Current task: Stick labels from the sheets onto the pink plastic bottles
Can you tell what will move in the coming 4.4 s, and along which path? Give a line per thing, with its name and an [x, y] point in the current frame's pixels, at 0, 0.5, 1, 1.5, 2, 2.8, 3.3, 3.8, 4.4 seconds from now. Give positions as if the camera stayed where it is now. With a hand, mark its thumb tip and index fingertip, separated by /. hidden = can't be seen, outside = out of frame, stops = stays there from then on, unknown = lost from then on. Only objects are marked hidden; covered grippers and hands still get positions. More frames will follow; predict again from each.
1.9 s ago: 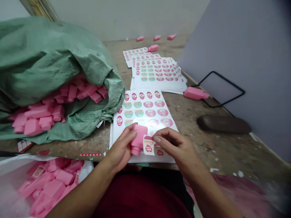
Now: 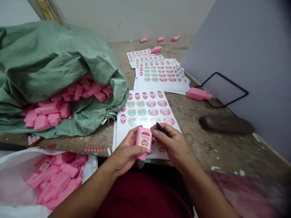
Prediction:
pink plastic bottle: hidden hidden hidden [147, 128] [148, 125] [146, 124] [148, 125] [152, 137] [150, 136]
black tweezers: [161, 129] [171, 132] [180, 135] [177, 146] [173, 144] [172, 146] [194, 140] [173, 131] [165, 134]
rectangular pink and cream label: [161, 148] [161, 148] [161, 148] [161, 148] [161, 148] [161, 148] [175, 140] [156, 134] [154, 134]
left hand: [149, 148]/[144, 127] [62, 150]/[69, 134] [71, 106]/[68, 109] [148, 129]/[148, 121] [151, 126]/[150, 119] [147, 121]/[149, 118] [151, 123]/[148, 118] [147, 124]/[151, 123] [156, 129]/[150, 125]

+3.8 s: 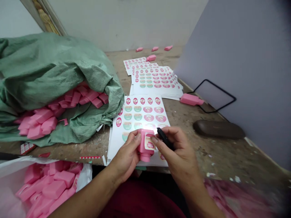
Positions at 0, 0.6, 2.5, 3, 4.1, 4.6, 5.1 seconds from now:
pink plastic bottle: hidden hidden hidden [152, 134] [148, 131] [148, 131] [153, 142]
black tweezers: [165, 139] [158, 141] [180, 154] [178, 155] [176, 151] [203, 158] [175, 140]
rectangular pink and cream label: [162, 156] [162, 156] [162, 156] [162, 156] [162, 156] [175, 151] [157, 143]
left hand: [141, 132]/[145, 130] [148, 137]/[144, 132] unknown
right hand: [153, 137]/[159, 135] [151, 138]/[151, 136] [172, 151]/[171, 151] [173, 149]/[171, 151] [168, 148]/[169, 146] [179, 153]/[179, 151] [161, 138]/[170, 135]

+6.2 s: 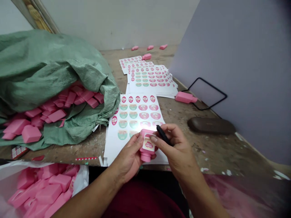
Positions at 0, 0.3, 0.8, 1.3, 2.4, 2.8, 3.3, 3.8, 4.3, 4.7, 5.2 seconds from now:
left hand: [146, 135]/[148, 135] [145, 133]/[148, 132] [144, 133]/[146, 133] [149, 137]/[145, 129] [145, 140]/[144, 132] [146, 139]/[143, 131] [145, 138]/[143, 130] [144, 139]/[143, 131] [145, 139]/[143, 132] [145, 140]/[142, 133] [146, 139]/[141, 130]

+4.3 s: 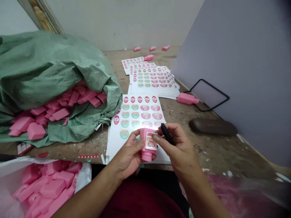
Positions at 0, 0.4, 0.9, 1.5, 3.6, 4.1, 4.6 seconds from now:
pink plastic bottle: [148, 144] [147, 144] [147, 142] [142, 142] hidden hidden hidden
pink plastic bottle: [36, 131] [36, 131] [36, 131] [36, 131] [36, 131] [65, 128] [101, 124]
black tweezers: [167, 134] [166, 134] [163, 135] [163, 137] hidden [202, 145] [182, 148]
rectangular pink and cream label: [151, 141] [151, 141] [150, 141] [144, 140] hidden hidden hidden
left hand: [147, 138]/[145, 131] [147, 139]/[144, 132] [148, 138]/[143, 130] [148, 139]/[139, 130] [30, 155]/[35, 147] unknown

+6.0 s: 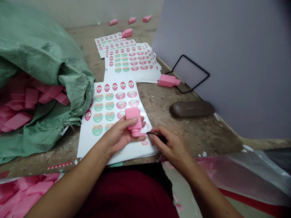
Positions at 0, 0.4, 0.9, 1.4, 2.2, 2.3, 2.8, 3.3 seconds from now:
pink plastic bottle: [134, 121] [133, 120] [131, 119] [131, 121] [120, 130] [117, 136] [108, 145] [104, 146]
black tweezers: [158, 137] [158, 137] [157, 143] [180, 141] [161, 137] [146, 137] [123, 137] [121, 136]
rectangular pink and cream label: [145, 141] [145, 141] [145, 141] [145, 141] [146, 136] [132, 139] [119, 141] [117, 141]
left hand: [139, 119]/[141, 116] [138, 118]/[140, 115] [134, 116]/[137, 114] [135, 118]/[136, 114] [125, 129]/[124, 120] [122, 131]/[122, 123] [101, 130]/[111, 127] [104, 135]/[110, 128]
right hand: [152, 135]/[150, 136] [152, 134]/[151, 135] [151, 141]/[146, 133] [164, 142]/[167, 140] [141, 138]/[146, 137] [130, 139]/[134, 138] [113, 139]/[116, 131] [112, 137]/[114, 130]

